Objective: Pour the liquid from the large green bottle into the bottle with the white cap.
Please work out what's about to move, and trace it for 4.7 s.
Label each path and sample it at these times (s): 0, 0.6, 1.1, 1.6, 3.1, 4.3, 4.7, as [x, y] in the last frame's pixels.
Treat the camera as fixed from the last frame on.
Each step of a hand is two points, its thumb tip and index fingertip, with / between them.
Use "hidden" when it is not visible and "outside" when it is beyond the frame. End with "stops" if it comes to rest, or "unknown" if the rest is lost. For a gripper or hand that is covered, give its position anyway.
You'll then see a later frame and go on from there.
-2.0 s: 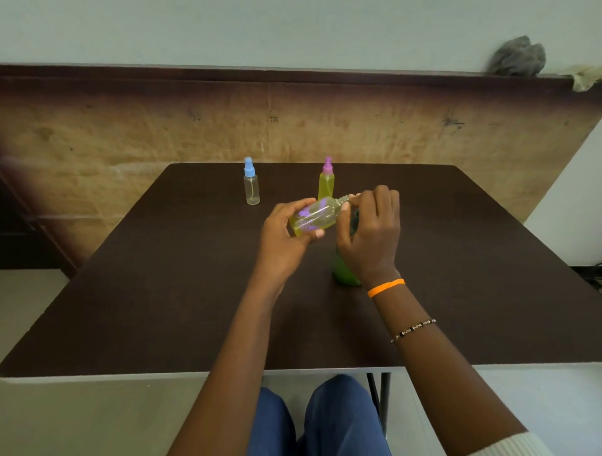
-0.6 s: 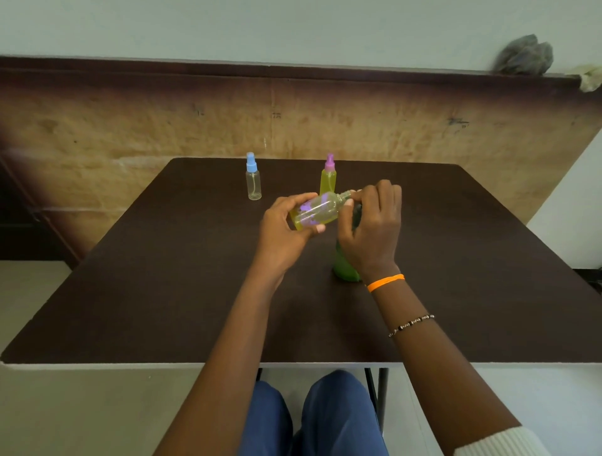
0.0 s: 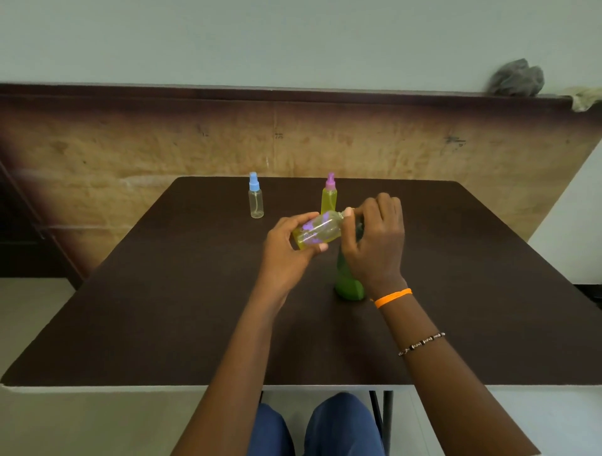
right hand: [353, 204]/[358, 220] [360, 198]/[358, 215] [364, 197]/[359, 216] [366, 196]/[360, 216] [365, 203]/[359, 222] [364, 210]/[358, 225] [366, 219]/[356, 225]

